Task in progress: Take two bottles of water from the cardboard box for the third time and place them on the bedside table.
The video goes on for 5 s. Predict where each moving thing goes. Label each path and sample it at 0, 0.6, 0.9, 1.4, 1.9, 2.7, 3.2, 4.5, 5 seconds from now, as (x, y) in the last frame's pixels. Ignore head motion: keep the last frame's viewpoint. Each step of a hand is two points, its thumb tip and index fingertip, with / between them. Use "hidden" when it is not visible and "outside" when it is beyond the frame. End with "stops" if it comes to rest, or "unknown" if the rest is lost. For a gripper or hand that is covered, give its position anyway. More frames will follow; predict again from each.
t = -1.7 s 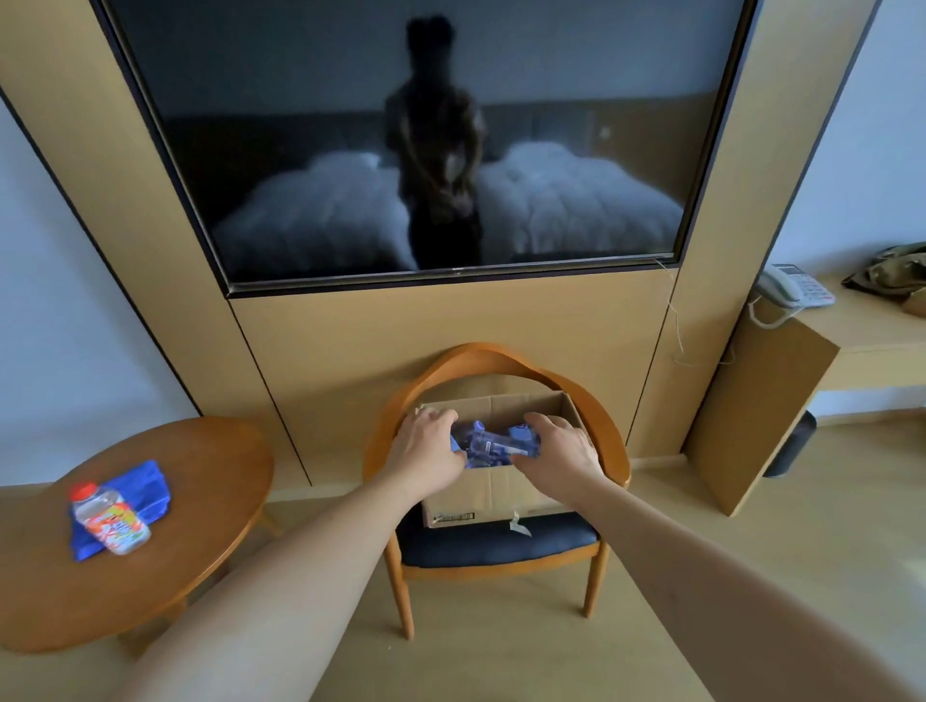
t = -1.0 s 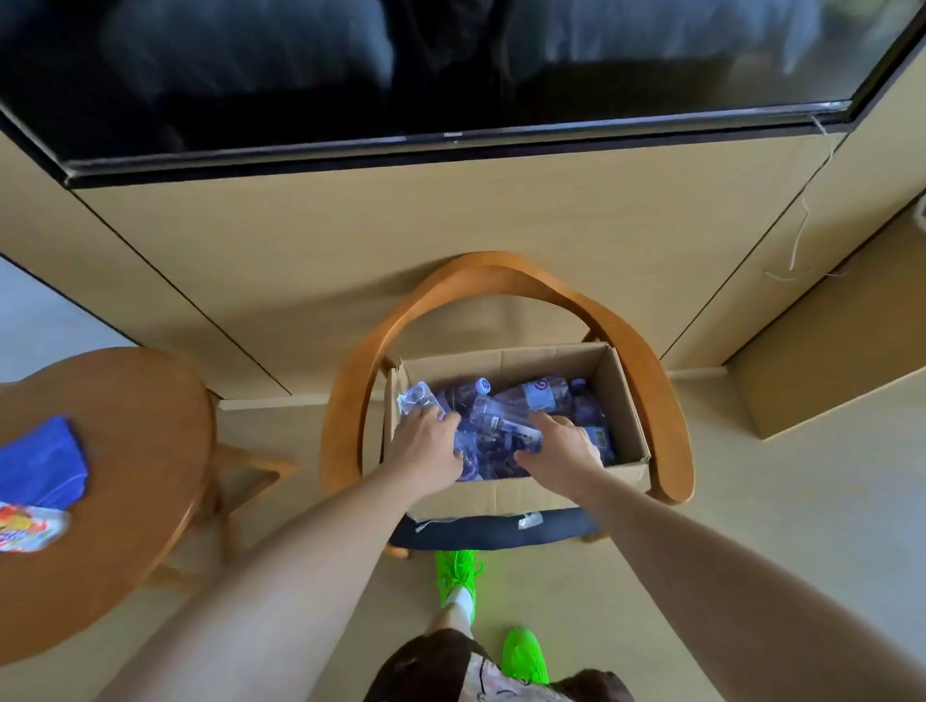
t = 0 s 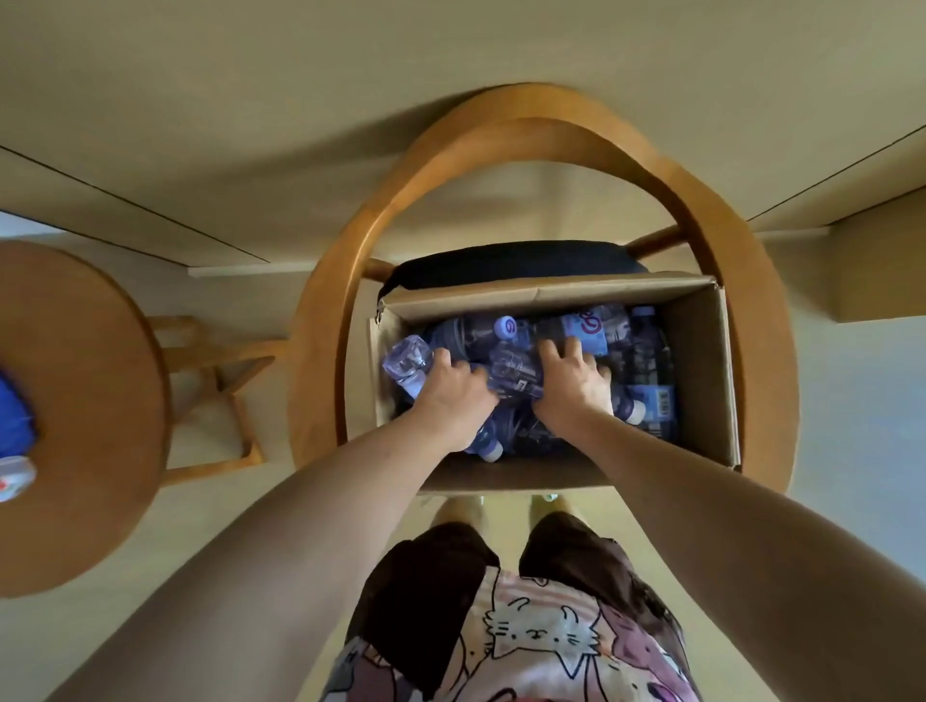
clear water bottle with white cap: (441, 397) (493, 370) (534, 301) outside hidden hidden hidden hidden hidden
clear water bottle with white cap: (561, 385) (621, 376) (691, 310) outside hidden hidden hidden outside outside
left hand: (459, 418)/(475, 399) (496, 410)/(492, 376) (587, 319)/(556, 281) unknown
right hand: (541, 405)/(543, 353) (584, 382)/(612, 332) (646, 294)/(677, 266) outside unknown

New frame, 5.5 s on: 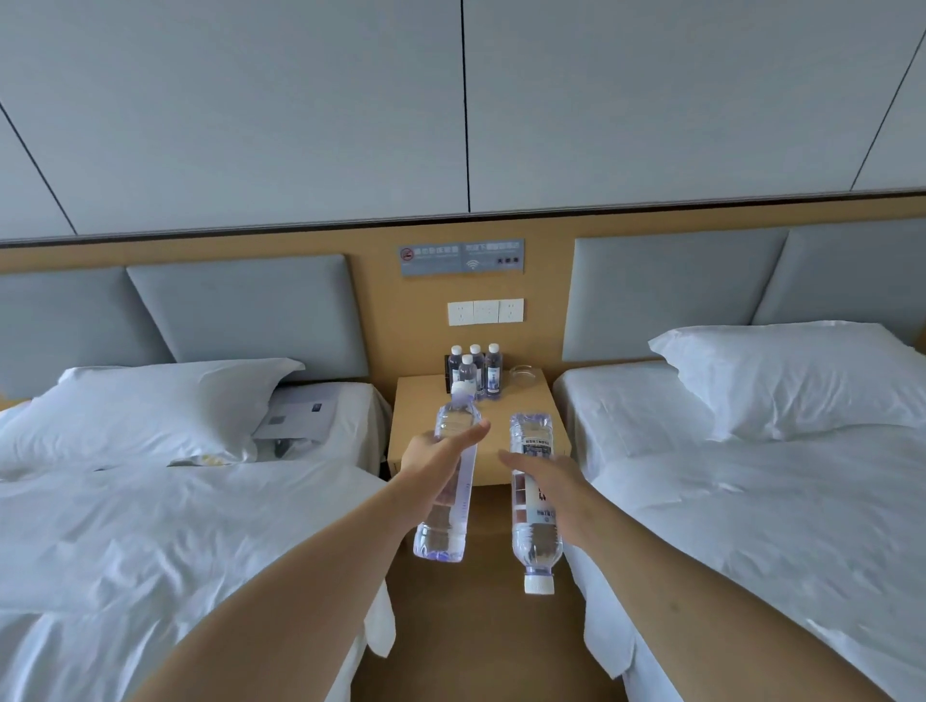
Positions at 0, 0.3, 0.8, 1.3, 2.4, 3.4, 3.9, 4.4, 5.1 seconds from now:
clear water bottle with white cap: (450, 476) (465, 415) (456, 392) (448, 402) (463, 408) (480, 394) (477, 394) (477, 394) (473, 379)
clear water bottle with white cap: (534, 498) (532, 429) (507, 400) (488, 399) (489, 377) stops
left hand: (493, 420)/(469, 443) (497, 362)/(476, 388) (477, 349)/(458, 372) (455, 372)/(449, 382) (464, 403)/(464, 392) (474, 395)/(473, 380) (470, 395)/(466, 376) (451, 347)/(452, 333) (434, 381)/(439, 371)
right hand: (492, 454)/(514, 461) (499, 390)/(516, 404) (483, 379)/(493, 388) (470, 388)/(483, 397) (489, 372)/(489, 364) (488, 367)/(486, 356) (496, 364)/(492, 354) (489, 339)/(490, 331) (475, 371)/(476, 370)

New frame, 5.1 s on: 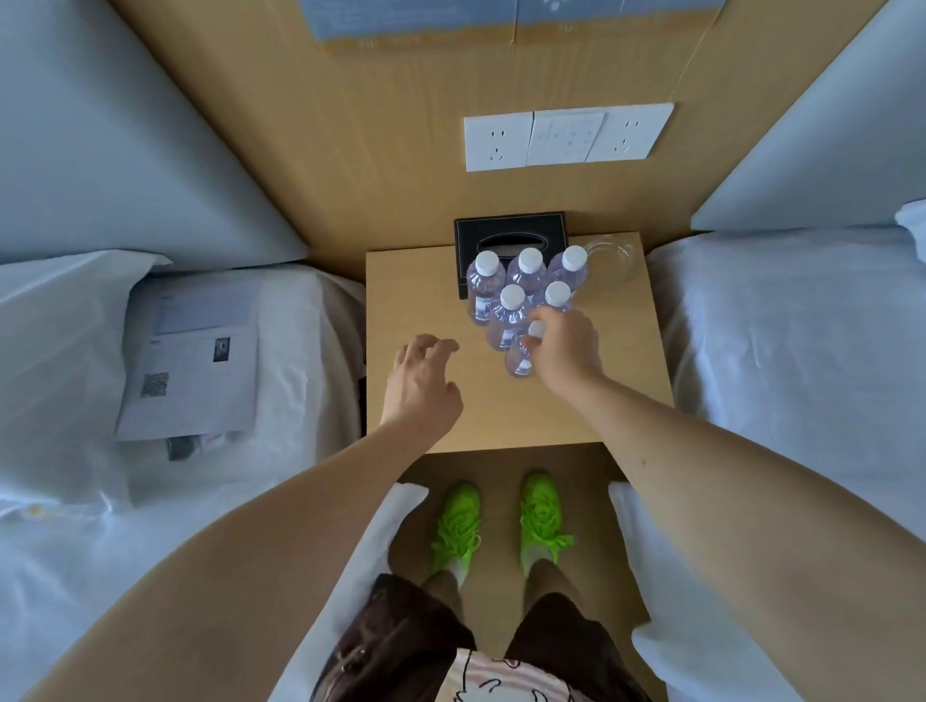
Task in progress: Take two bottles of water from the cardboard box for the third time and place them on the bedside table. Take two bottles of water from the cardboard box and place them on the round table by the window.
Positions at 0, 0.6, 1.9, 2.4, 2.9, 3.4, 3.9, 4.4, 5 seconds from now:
left hand: (443, 386)/(452, 345) (488, 299)/(501, 253) unknown
right hand: (533, 341)/(532, 330) (592, 277)/(605, 266) unknown

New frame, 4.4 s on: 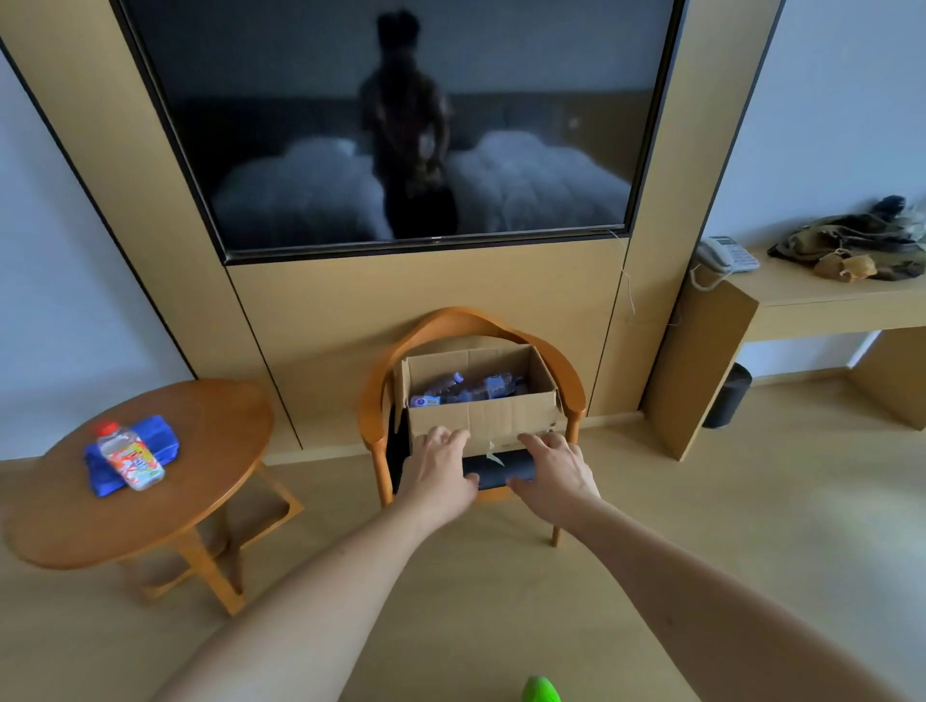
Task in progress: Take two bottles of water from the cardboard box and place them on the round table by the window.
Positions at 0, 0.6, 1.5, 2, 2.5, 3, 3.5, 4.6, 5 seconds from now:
water bottle with blue cap and blue label: hidden (444, 410) (444, 410) (444, 410) (439, 404) (441, 344) (493, 279) outside outside
water bottle with blue cap and blue label: (489, 388) (489, 388) (489, 388) (489, 388) (492, 388) (485, 362) (530, 304) outside outside
left hand: (476, 471)/(467, 435) (467, 392)/(459, 376) (445, 384)/(440, 378) (436, 414)/(442, 398) (433, 410)/(441, 394) (448, 356)/(438, 340) (502, 280)/(494, 275) outside outside
right hand: (508, 477)/(518, 435) (494, 393)/(499, 371) (477, 381)/(481, 375) (492, 404)/(474, 390) (493, 400)/(483, 384) (488, 375)/(494, 361) (510, 299)/(534, 298) outside outside

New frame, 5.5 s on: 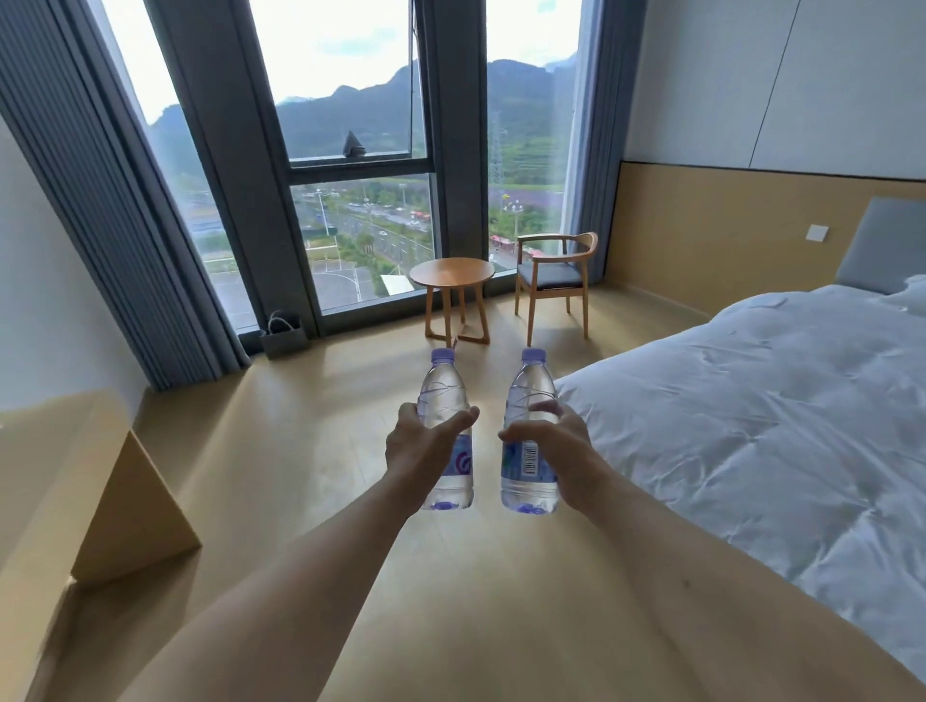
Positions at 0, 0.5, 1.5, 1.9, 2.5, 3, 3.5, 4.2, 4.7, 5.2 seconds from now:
water bottle with blue cap and blue label: (444, 431) (444, 334) (421, 267) (430, 247) (438, 238) (435, 235) (434, 239) (434, 266) (433, 273) (433, 275)
water bottle with blue cap and blue label: (530, 434) (501, 315) (447, 245) (460, 229) (458, 225) (453, 219) (453, 219) (449, 245) (442, 250) (441, 250)
left hand: (471, 405)/(431, 407) (463, 307)/(437, 312) (430, 247)/(415, 251) (440, 226)/(427, 234) (446, 219)/(435, 225) (443, 215)/(434, 216) (443, 216)/(439, 220) (436, 245)/(433, 246) (431, 253)/(432, 251) (432, 254)/(430, 252)
right hand: (500, 430)/(525, 407) (482, 316)/(494, 309) (436, 245)/(448, 243) (450, 227)/(459, 228) (451, 225)/(456, 227) (448, 218)/(452, 220) (448, 217)/(450, 221) (446, 246)/(450, 245) (446, 251)/(441, 249) (440, 252)/(441, 250)

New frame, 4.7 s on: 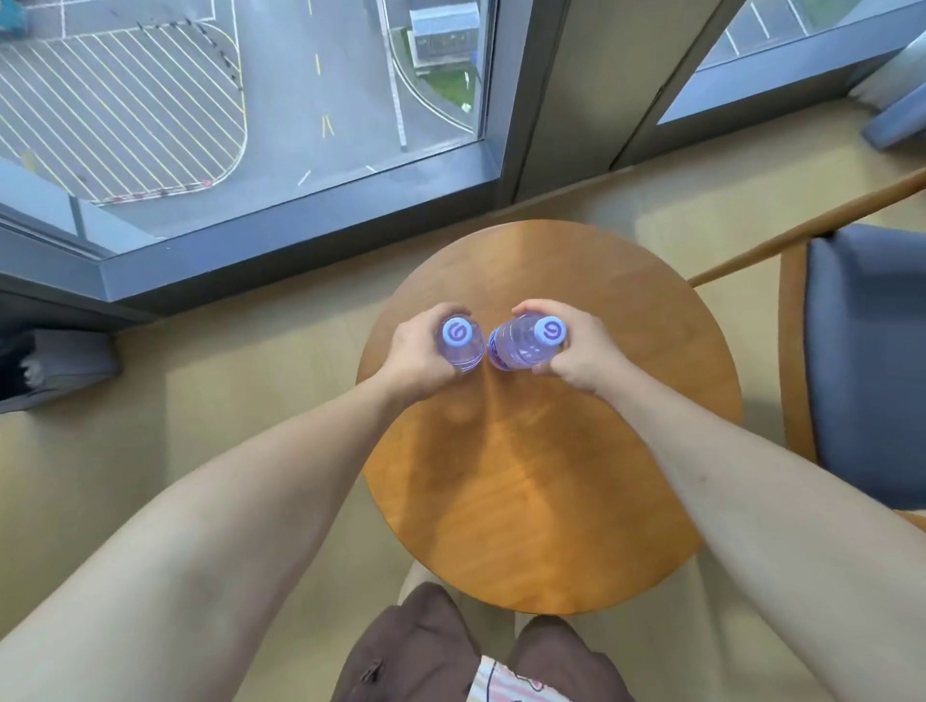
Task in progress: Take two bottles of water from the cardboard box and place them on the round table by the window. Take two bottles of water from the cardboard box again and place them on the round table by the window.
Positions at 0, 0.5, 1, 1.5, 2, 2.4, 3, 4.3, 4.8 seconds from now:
water bottle with blue cap and blue label: (524, 342) (517, 340) (515, 342) (531, 381) hidden hidden hidden hidden hidden
left hand: (461, 365)/(467, 318) (467, 368)/(456, 310) (468, 370)/(456, 308) (411, 383)/(366, 304) outside unknown
right hand: (544, 371)/(520, 318) (510, 372)/(519, 304) (523, 373)/(510, 307) (502, 392)/(490, 271) outside unknown

